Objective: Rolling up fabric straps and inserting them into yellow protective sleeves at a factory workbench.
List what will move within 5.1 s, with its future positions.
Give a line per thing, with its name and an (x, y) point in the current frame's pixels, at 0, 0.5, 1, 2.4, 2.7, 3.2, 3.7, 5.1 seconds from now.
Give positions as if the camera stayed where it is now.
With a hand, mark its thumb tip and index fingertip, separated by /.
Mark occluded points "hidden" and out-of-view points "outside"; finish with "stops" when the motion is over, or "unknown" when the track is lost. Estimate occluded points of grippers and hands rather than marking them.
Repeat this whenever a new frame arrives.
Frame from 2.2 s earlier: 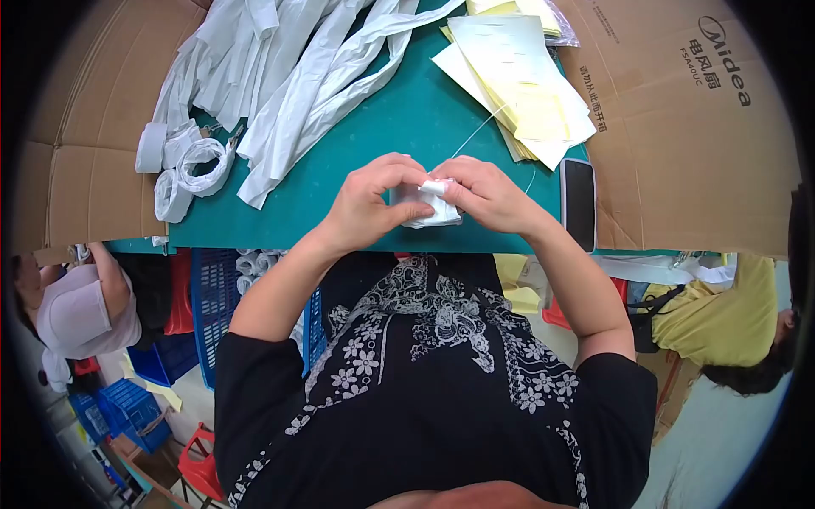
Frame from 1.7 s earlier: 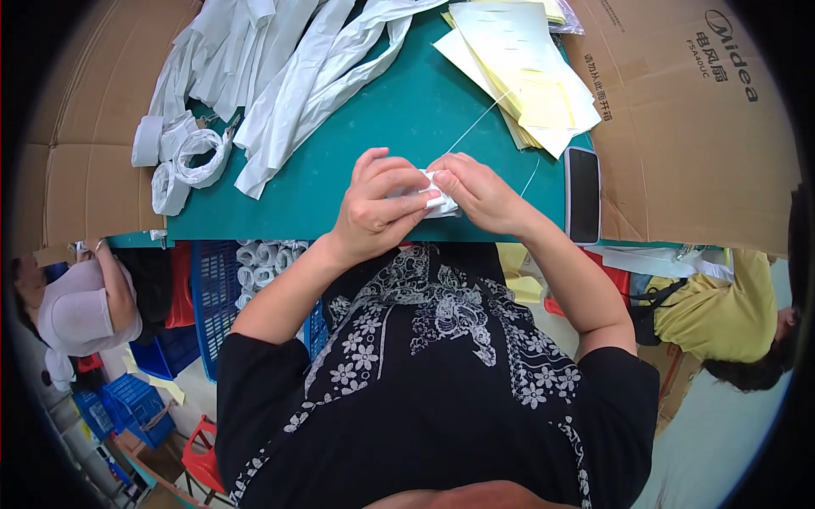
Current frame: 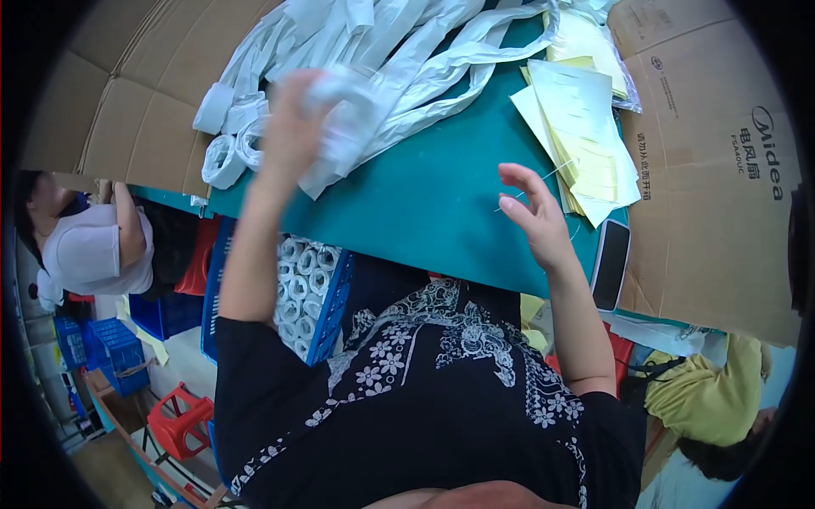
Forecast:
white wrapped strap: (341, 107) (268, 93) stops
white wrapped strap: hidden (390, 94) (459, 131) (445, 153) (445, 155) (444, 157) (443, 155) (430, 203)
left hand: (335, 100)/(320, 76) (367, 89)/(345, 81) (461, 190)/(442, 181) (396, 251)/(398, 241) (396, 253)/(393, 251) (399, 267)/(394, 266) (363, 250)/(381, 242) (432, 177)/(439, 185)
right hand: (503, 203)/(503, 166) (460, 142)/(459, 143) (468, 102)/(447, 109) (467, 112)/(460, 113) (465, 110)/(459, 115) (467, 110)/(461, 115) (463, 109)/(457, 114) (439, 208)/(438, 198)

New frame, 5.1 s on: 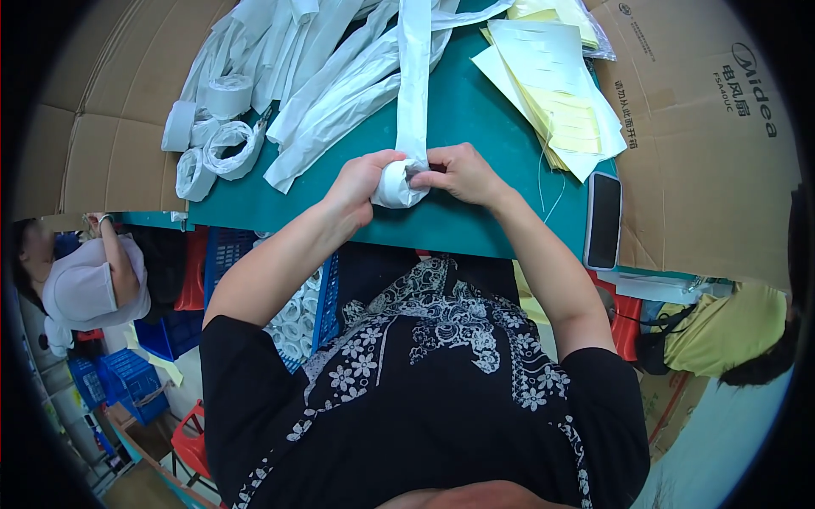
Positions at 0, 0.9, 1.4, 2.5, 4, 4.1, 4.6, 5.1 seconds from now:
white wrapped strap: (404, 178) (425, 198) (436, 190) (423, 199) (613, 135) (600, 127) stops
white adhesive strip: hidden hidden hidden hidden hidden hidden (521, 42) (381, 33)
left hand: (402, 151)/(411, 158) (425, 234)/(430, 217) (415, 218)/(416, 176) (419, 159)/(439, 169) (561, 95)/(555, 86) (558, 98)/(552, 86) (523, 15)/(529, 23) (387, 3)/(391, 1)
right hand: (412, 182)/(412, 172) (440, 190)/(420, 154) (435, 177)/(421, 170) (448, 175)/(425, 164) (593, 152)/(604, 142) (579, 145)/(589, 135) (581, 155)/(585, 139) (584, 152)/(589, 136)

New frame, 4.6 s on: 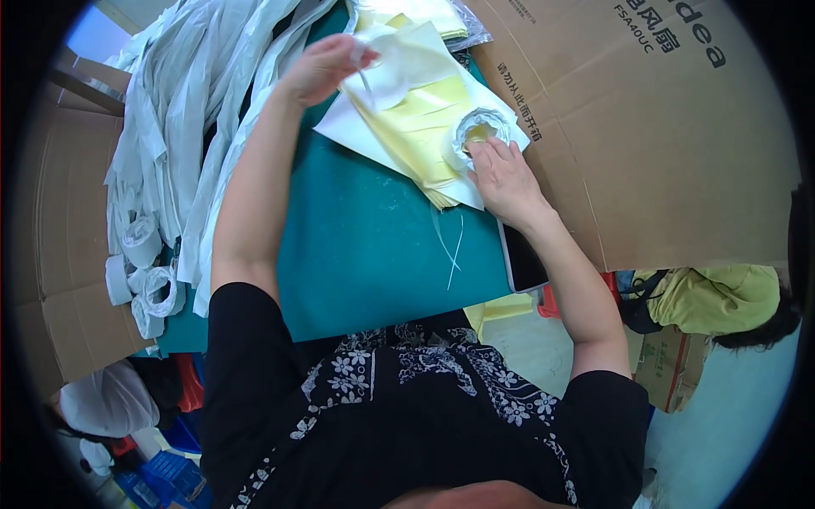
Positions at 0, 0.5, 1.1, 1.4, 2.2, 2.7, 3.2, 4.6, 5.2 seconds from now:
white wrapped strap: (483, 136) (487, 129) (403, 192) (367, 217) (346, 241) (335, 240) (313, 264) (344, 299) (325, 302)
white adhesive strip: (364, 76) (224, 142) (294, 243) (316, 304) (313, 283) (315, 279) (318, 273) (328, 285) (316, 282)
left hand: (354, 46)/(366, 50) (214, 111)/(220, 104) (280, 251)/(285, 245) (313, 281)/(320, 275) (334, 280)/(318, 282) (329, 291)/(330, 265) (318, 322)/(325, 261) (323, 323)/(324, 304) (301, 308)/(303, 295)
right hand: (474, 171)/(474, 151) (477, 167)/(478, 146) (423, 204)/(407, 182) (381, 245)/(378, 212) (356, 266)/(358, 243) (343, 292)/(339, 269) (328, 317)/(330, 277) (331, 292)/(344, 297) (323, 263)/(320, 278)

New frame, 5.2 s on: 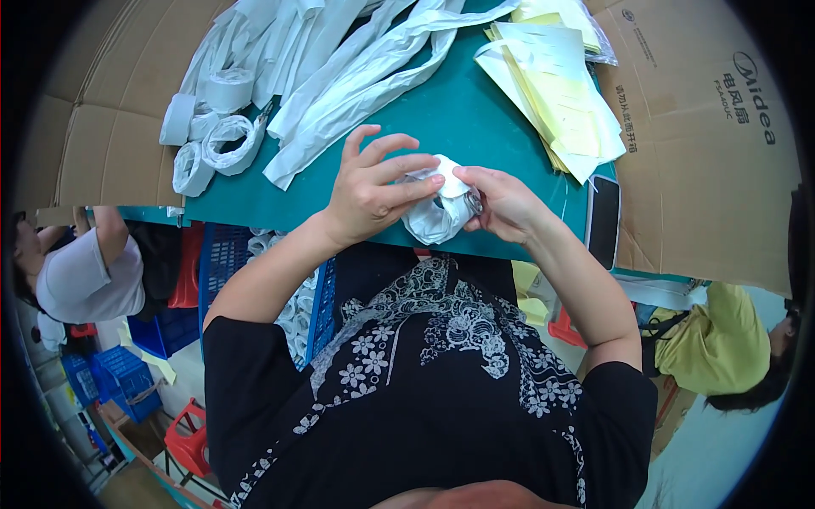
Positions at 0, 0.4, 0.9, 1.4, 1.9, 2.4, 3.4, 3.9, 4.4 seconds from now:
white wrapped strap: (439, 204) (425, 215) (196, 91) (205, 85) stops
white wrapped strap: (372, 104) (372, 104) (372, 104) (410, 98) (421, 144) (423, 164) (429, 165) (441, 182) (435, 198)
left hand: (424, 195)/(441, 179) (417, 224)/(420, 192) (182, 97)/(173, 102) (409, 113)/(391, 103) (415, 145)/(414, 155) (381, 207)/(417, 220) (416, 242)/(409, 238) (399, 251)/(420, 245) (426, 217)/(436, 225)
right hand: (457, 165)/(441, 181) (423, 216)/(421, 204) (431, 117)/(433, 120) (425, 88)/(422, 105) (427, 121)/(424, 125) (442, 125)/(433, 117) (458, 124)/(436, 134) (443, 140)/(436, 144) (443, 163)/(432, 163)

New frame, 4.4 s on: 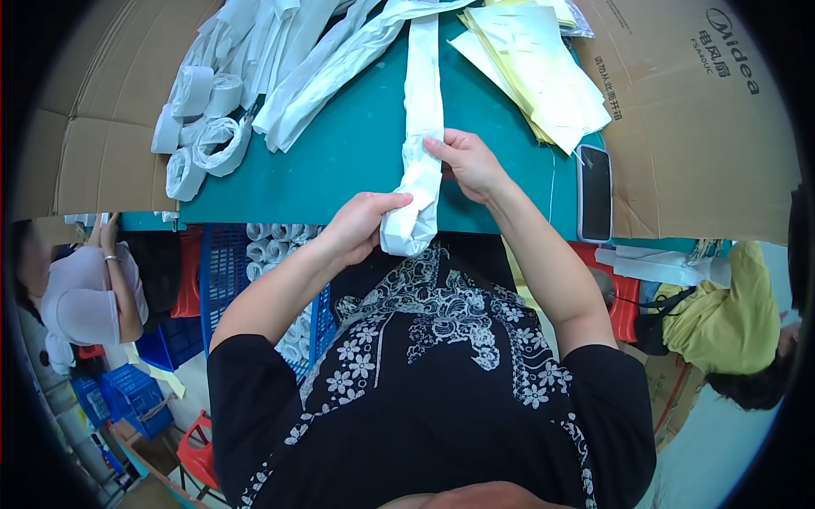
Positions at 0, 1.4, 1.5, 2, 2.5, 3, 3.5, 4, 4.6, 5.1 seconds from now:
white wrapped strap: (419, 178) (421, 187) (423, 185) (398, 164) (417, 145) (430, 142) (428, 138) (427, 140) (419, 142) (415, 140)
left hand: (409, 196)/(421, 204) (403, 202)/(401, 180) (414, 206)/(416, 186) (385, 191)/(373, 165) (363, 209)/(365, 203) (367, 209)/(368, 194) (368, 209)/(374, 198) (373, 208)/(383, 196) (375, 204)/(380, 188) (371, 200)/(371, 189)
right hand: (422, 141)/(412, 143) (434, 194)/(433, 184) (426, 182)/(421, 160) (416, 131)/(402, 134) (437, 102)/(428, 106) (451, 100)/(441, 102) (445, 100)/(436, 103) (442, 102)/(432, 106) (433, 108)/(425, 112) (438, 110)/(429, 115)

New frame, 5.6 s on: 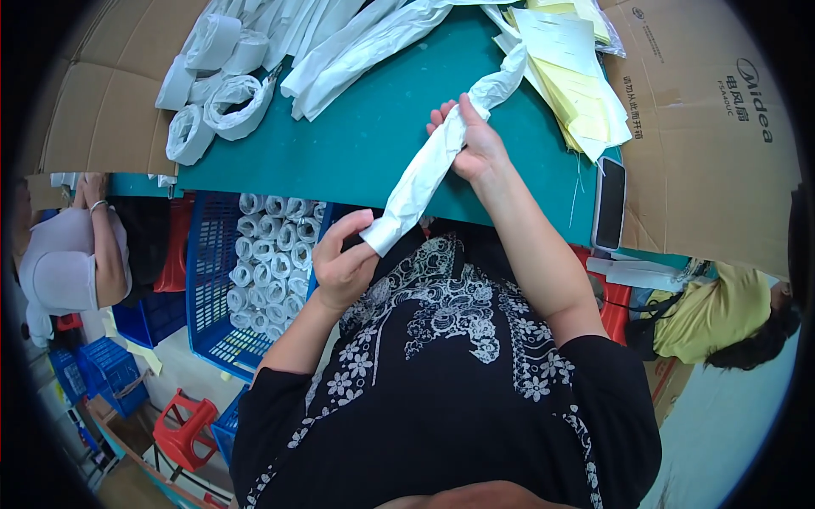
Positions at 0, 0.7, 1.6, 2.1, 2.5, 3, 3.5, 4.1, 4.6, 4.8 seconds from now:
white wrapped strap: (443, 146) (356, 162) (514, 20) (508, 62) (488, 117) (495, 136) (484, 175) (480, 167) (497, 179) (499, 181)
left hand: (377, 240)/(379, 235) (257, 343)/(247, 345) (382, 152)/(382, 151) (461, 192)/(462, 184) (427, 229)/(448, 224) (475, 200)/(477, 184) (493, 172)/(486, 171) (473, 119)/(476, 141) (474, 202)/(484, 186) (491, 215)/(493, 202)
right hand: (464, 95)/(448, 103) (439, 43)/(421, 45) outside (490, 115)/(460, 121) (485, 122)/(465, 125) (494, 137)/(471, 137) (501, 164)/(485, 144) (492, 171)/(485, 174) (494, 178)/(484, 165) (511, 182)/(494, 131)

